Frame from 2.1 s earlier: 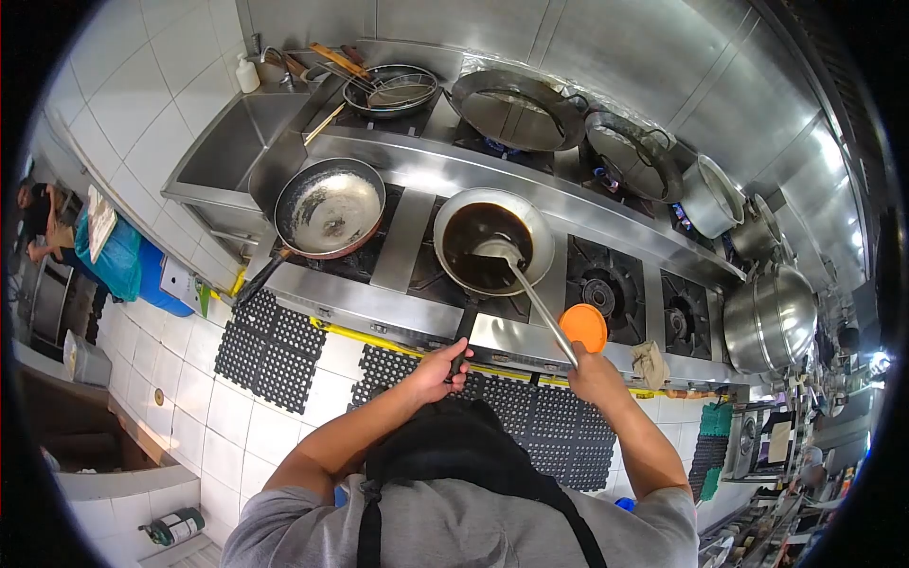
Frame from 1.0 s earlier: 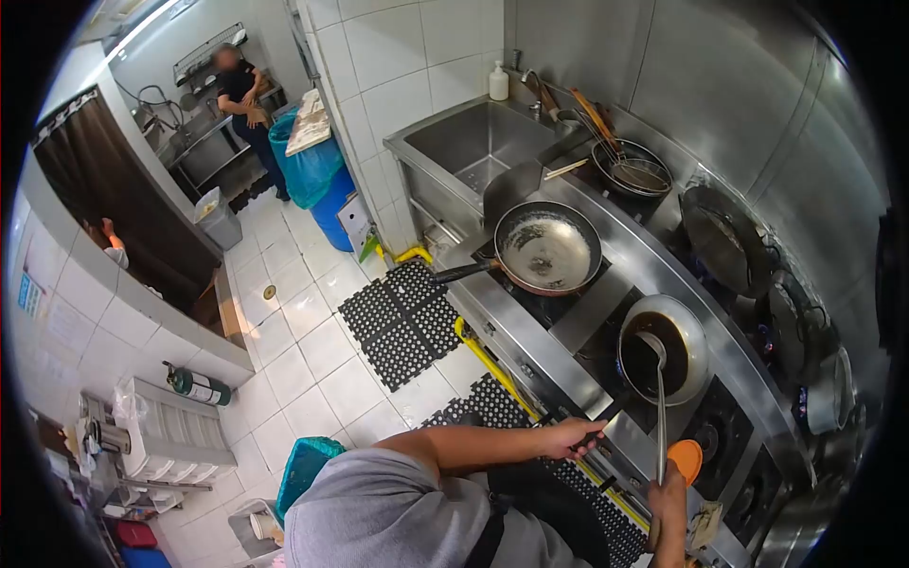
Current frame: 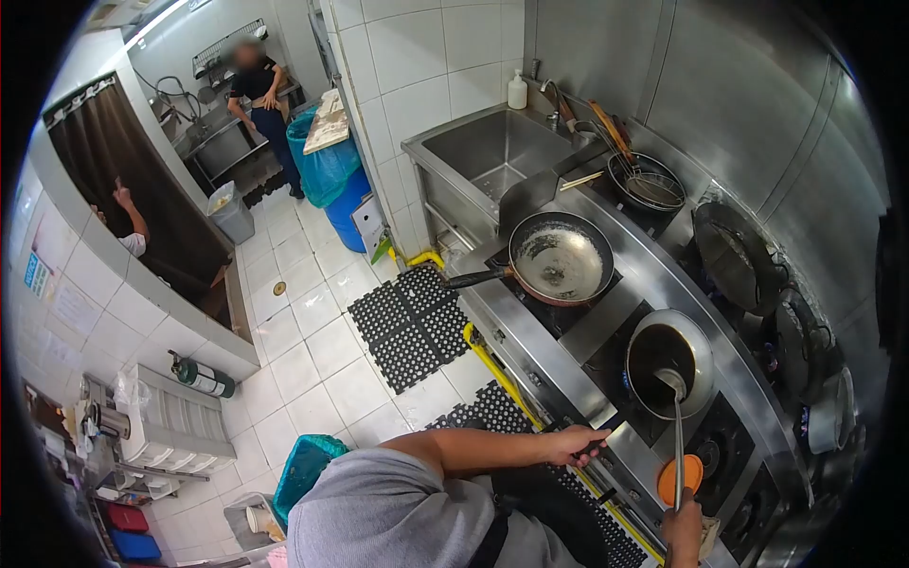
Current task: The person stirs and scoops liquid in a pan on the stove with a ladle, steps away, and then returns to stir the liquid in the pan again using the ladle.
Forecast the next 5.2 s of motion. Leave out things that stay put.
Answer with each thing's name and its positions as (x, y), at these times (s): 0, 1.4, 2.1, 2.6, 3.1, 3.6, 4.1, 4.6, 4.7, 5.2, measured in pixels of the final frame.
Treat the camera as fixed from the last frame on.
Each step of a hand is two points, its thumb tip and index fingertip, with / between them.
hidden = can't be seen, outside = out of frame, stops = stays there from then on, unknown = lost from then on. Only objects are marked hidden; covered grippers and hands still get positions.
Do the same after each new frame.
long metal ladle with wooden grip: (679, 452) (675, 443) (683, 453) (689, 431) (668, 432) (659, 433) (656, 439) (654, 446) stops
left hand: (609, 430)/(604, 446) (611, 431)/(607, 447) (611, 431)/(607, 446) (611, 431)/(606, 446) (612, 431)/(605, 448) (552, 438)/(539, 449) (432, 473)/(418, 489) (466, 479)/(451, 480) (480, 484)/(467, 481) (427, 476)/(419, 474)
right hand: (675, 515)/(683, 501) (660, 504)/(671, 490) (672, 524)/(685, 505) (678, 491)/(688, 478) (652, 470)/(669, 453) (671, 468)/(649, 462) (587, 496)/(585, 495) (555, 519)/(557, 517) (559, 522)/(559, 521) (515, 520)/(519, 513)

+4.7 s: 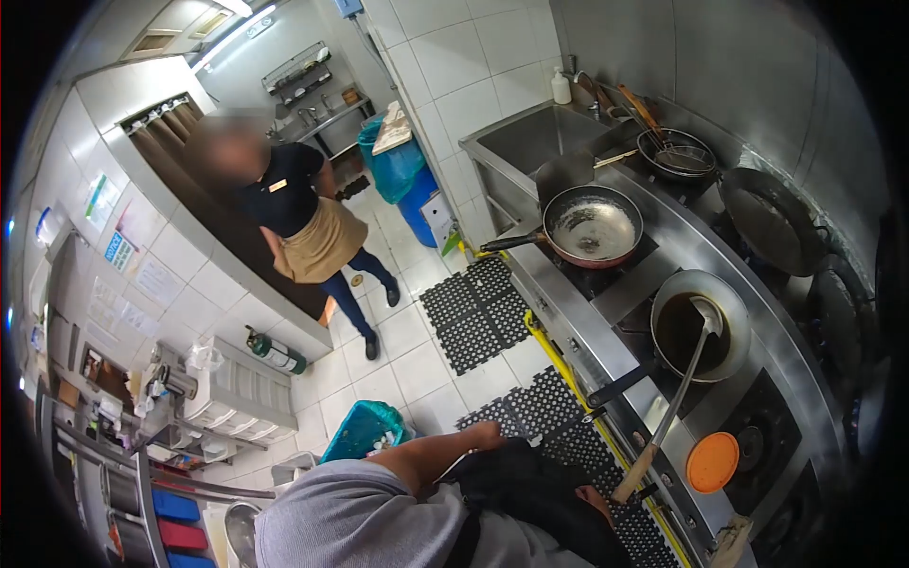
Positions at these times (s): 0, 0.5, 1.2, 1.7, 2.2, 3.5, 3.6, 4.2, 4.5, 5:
left hand: (505, 439)/(494, 437) (458, 429)/(453, 428) (411, 467)/(407, 470) (456, 462)/(448, 463) (454, 467)/(445, 468) (362, 420)/(365, 426) (360, 421)/(363, 427) (364, 434)/(367, 439) (358, 431)/(360, 438) (341, 443)/(342, 450)
right hand: (576, 491)/(578, 492) (533, 482)/(539, 477) (506, 460)/(509, 458) (545, 478)/(544, 476) (557, 478)/(553, 478) (445, 433)/(452, 431) (444, 434)/(451, 432) (414, 423)/(422, 422) (417, 423)/(425, 423) (409, 421)/(418, 419)

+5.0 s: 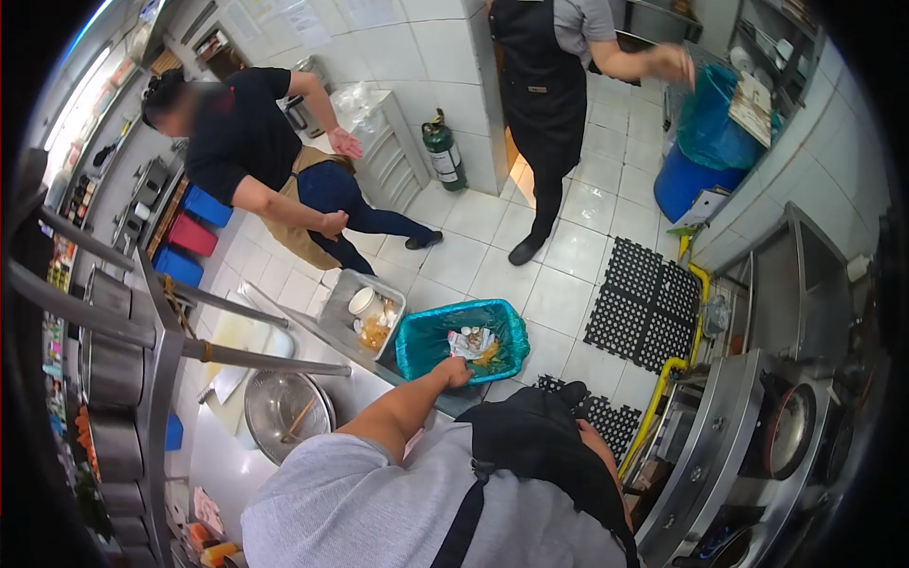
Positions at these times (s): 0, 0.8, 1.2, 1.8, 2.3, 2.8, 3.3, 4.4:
left hand: (474, 372)/(465, 371) (519, 405)/(498, 407) (525, 406)/(503, 405) (537, 425)/(523, 415) (539, 428)/(521, 415) (530, 422)/(520, 417) (540, 420)/(522, 421) (540, 424)/(524, 417)
right hand: (568, 427)/(569, 422) (566, 428)/(564, 423) (565, 429)/(563, 424) (545, 422)/(544, 415) (545, 404)/(544, 396) (542, 381)/(540, 372) (546, 398)/(544, 389) (540, 430)/(539, 418)

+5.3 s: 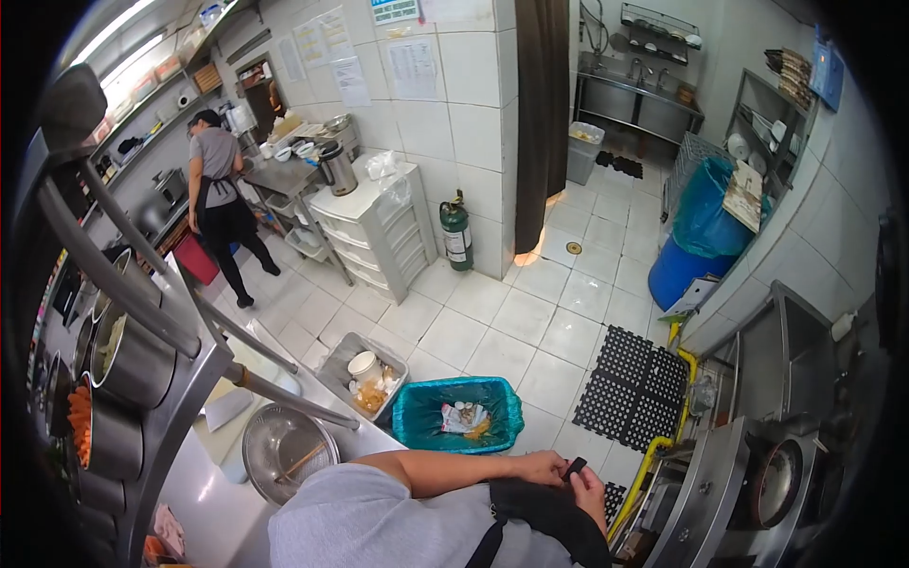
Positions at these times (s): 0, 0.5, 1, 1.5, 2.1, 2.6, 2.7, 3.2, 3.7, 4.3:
left hand: (561, 485)/(554, 480) (568, 474)/(556, 478) (572, 472)/(555, 479) (565, 462)/(558, 468) (557, 467)/(565, 468) (564, 470)/(562, 471) (563, 471)/(561, 472) (562, 475)/(559, 475) stops
right hand: (571, 477)/(570, 464) (576, 473)/(575, 467) (577, 476)/(573, 467) (568, 466)/(572, 459) (559, 476)/(566, 466) (559, 476)/(562, 473) (560, 477)/(562, 475) (566, 479)/(563, 482) (569, 473)/(567, 476) (563, 479)/(563, 475)

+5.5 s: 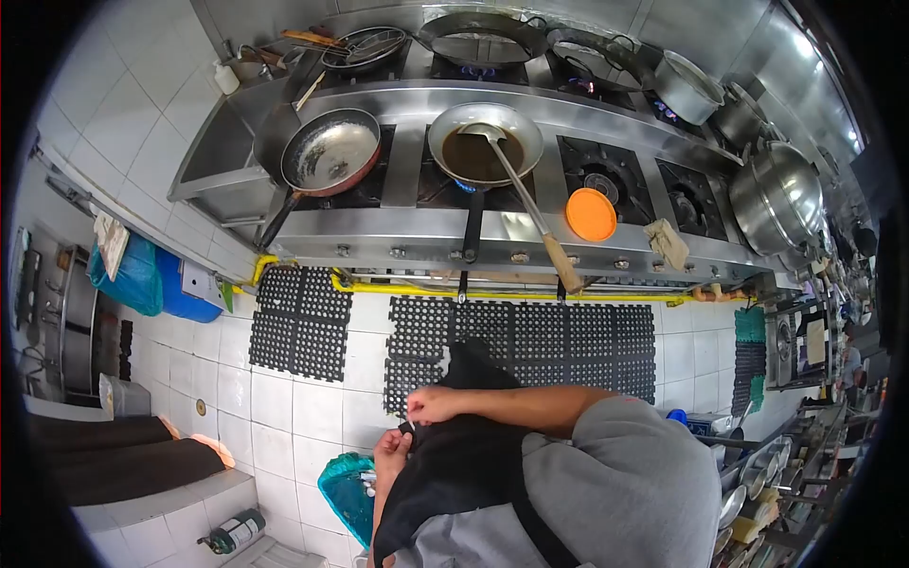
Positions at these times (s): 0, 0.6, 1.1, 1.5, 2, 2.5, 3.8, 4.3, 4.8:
long metal ladle with wooden grip: (530, 204) (530, 204) (530, 204) (530, 204) (530, 204) (530, 204) (530, 204) (522, 196) (545, 188)
beige cloth rag: (666, 243) (672, 224) (670, 211) (564, 112) (376, 159) (337, 236) (641, 215) (645, 228) (645, 228)
left hand: (406, 434)/(406, 432) (430, 421)/(428, 425) (449, 367)/(445, 372) (398, 391)/(398, 398) (292, 417)/(297, 422) (308, 432)/(309, 434) (356, 362)/(353, 365) (453, 219)/(459, 227) (481, 207)/(489, 219)
right hand: (410, 417)/(415, 416) (673, 250)/(677, 244) (674, 223)/(675, 216) (591, 131)/(585, 112) (396, 154)/(394, 149) (360, 234)/(358, 233) (643, 228)/(645, 223) (541, 221)/(544, 212) (555, 202)/(558, 203)

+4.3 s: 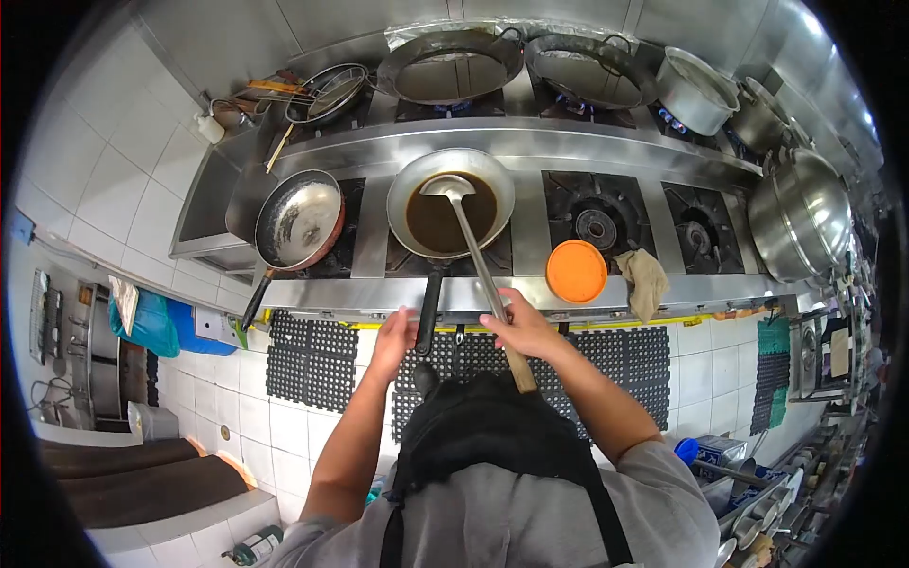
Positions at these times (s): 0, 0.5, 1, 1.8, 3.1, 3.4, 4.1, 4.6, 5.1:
long metal ladle with wooden grip: (483, 273) (508, 262) (467, 280) (504, 259) (494, 290) (496, 290) (499, 282) (503, 277) (506, 272)
left hand: (403, 312)/(414, 314) (430, 299)/(440, 309) (431, 299)/(438, 309) (435, 299)/(440, 310) (402, 214)/(403, 202) (359, 207)/(408, 212) (194, 291)/(339, 489) (219, 260)/(264, 368) (415, 294)/(412, 294)
right hand: (491, 318)/(503, 296) (510, 292)/(517, 288) (468, 300)/(460, 300) (497, 313)/(498, 297) (497, 349)/(496, 333) (500, 347)/(497, 332) (504, 341)/(502, 328) unknown

